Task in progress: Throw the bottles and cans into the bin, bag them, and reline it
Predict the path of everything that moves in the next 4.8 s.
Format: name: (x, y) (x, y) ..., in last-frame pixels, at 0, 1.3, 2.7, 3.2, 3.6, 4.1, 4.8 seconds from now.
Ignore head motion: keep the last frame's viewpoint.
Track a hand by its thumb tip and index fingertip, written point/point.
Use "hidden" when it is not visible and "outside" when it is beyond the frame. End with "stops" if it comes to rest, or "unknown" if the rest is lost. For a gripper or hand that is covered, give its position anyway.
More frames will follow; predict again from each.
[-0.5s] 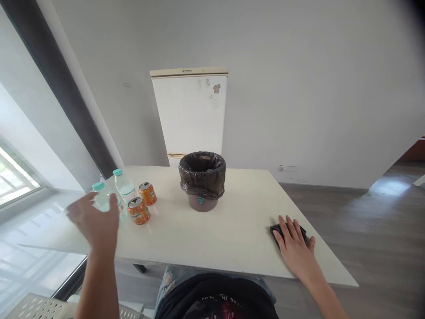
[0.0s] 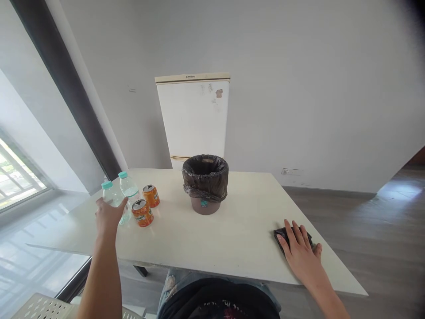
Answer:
clear plastic bottle with teal cap: hidden (206, 146) (199, 169) stops
clear plastic bottle with teal cap: (129, 190) (129, 190) (126, 195) (128, 157) (206, 143) (209, 165) (207, 172)
right hand: (281, 237)/(286, 221) (210, 129)/(218, 135) (115, 189)/(110, 184) (127, 142)/(123, 142) (204, 131)/(205, 128) (207, 155)/(207, 153) (193, 166)/(191, 163)

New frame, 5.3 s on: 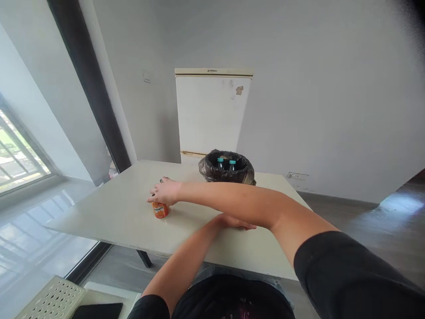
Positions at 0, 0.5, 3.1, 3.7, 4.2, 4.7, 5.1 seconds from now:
orange soda can: (160, 206) (167, 161) hidden hidden hidden hidden hidden
orange soda can: (164, 180) (164, 180) (162, 173) (224, 154) (226, 163) stops
right hand: (169, 201)/(153, 203) (178, 160)/(167, 154) (165, 173)/(158, 167) (224, 156)/(219, 147) (227, 171)/(220, 162) (242, 140)/(241, 138) (251, 171)/(250, 185)

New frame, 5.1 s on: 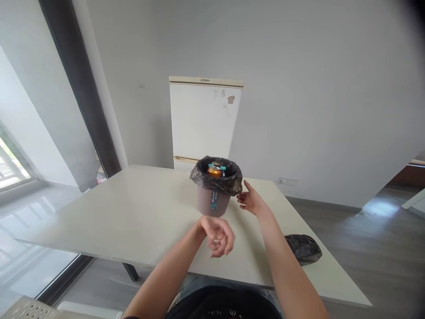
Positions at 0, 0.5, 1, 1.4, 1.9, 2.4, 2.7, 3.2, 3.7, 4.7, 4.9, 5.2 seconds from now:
black plastic bin bag: (216, 178) (222, 174) (224, 167) (222, 166) (220, 158) (218, 162) (219, 160) (219, 164) stops
left hand: (220, 237)/(226, 236) (184, 178)/(189, 187) (183, 151)/(185, 157) (176, 156)/(176, 162) (181, 164)/(175, 153) (191, 163)/(188, 157) (187, 152)/(186, 153) (182, 165)/(184, 162) (203, 154)/(204, 151) (217, 154)/(219, 157) (220, 157)/(221, 161) (217, 152)/(218, 156)
right hand: (242, 179)/(240, 192) (255, 171)/(254, 173) (265, 156)/(260, 157) (265, 158)/(264, 160) (257, 157)/(260, 152) (239, 164)/(245, 164) (245, 151)/(247, 154) (250, 170)/(252, 163) (244, 148)/(240, 150) (214, 155)/(219, 159) (214, 162)/(214, 163) (215, 158)/(219, 155)

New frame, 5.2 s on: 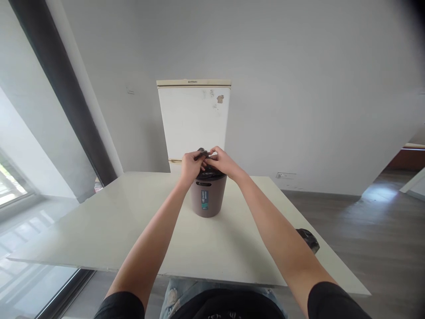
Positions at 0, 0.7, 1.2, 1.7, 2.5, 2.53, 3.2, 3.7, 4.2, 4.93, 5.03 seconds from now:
black plastic bin bag: (209, 168) (205, 168) (207, 170) (209, 167) (206, 169) (206, 169) (207, 162) (245, 131) (254, 167) (259, 187) (258, 188)
left hand: (207, 154)/(209, 158) (208, 157)/(206, 164) (210, 159)/(206, 166) (196, 158)/(197, 159) (171, 161)/(173, 164) (169, 163)/(172, 167) (187, 194)/(187, 198) (190, 198)/(190, 201) stops
right hand: (205, 160)/(209, 156) (212, 160)/(207, 158) (212, 161)/(212, 164) (225, 163)/(228, 169) (217, 163)/(218, 158) (213, 164)/(213, 159) (206, 149)/(203, 148) (259, 102)/(258, 103) (272, 154)/(270, 151) (283, 184)/(283, 185) (282, 189)/(282, 190)

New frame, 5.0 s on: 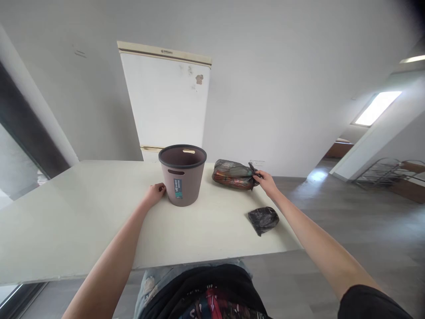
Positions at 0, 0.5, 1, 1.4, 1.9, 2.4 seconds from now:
black plastic bin bag: (263, 220) (263, 217) (246, 199) (226, 198) (220, 210) (229, 210)
left hand: (165, 188)/(167, 190) (165, 188)/(167, 190) (165, 188)/(167, 190) (143, 176)/(148, 176) (222, 214)/(213, 203) (190, 202)/(190, 204)
right hand: (253, 175)/(253, 176) (266, 210)/(262, 204) (250, 191)/(248, 194) (233, 188)/(232, 188) (225, 196)/(223, 199) (247, 198)/(246, 192)

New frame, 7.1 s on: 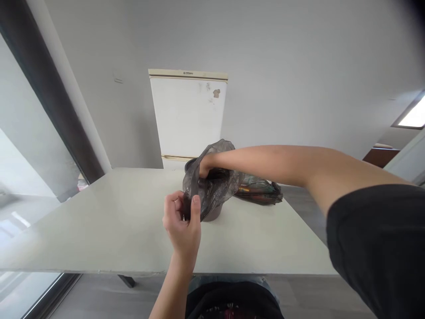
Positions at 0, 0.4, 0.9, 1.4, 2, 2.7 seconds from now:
left hand: (193, 199)/(188, 200) (177, 185)/(171, 177) (184, 168)/(187, 169) (194, 200)/(190, 195) (195, 198)/(185, 186) (192, 202)/(187, 198)
right hand: (202, 176)/(204, 176) (221, 156)/(218, 158) (213, 149)/(210, 165) (229, 186)/(227, 183) (234, 180)/(236, 185) (211, 170)/(204, 175)

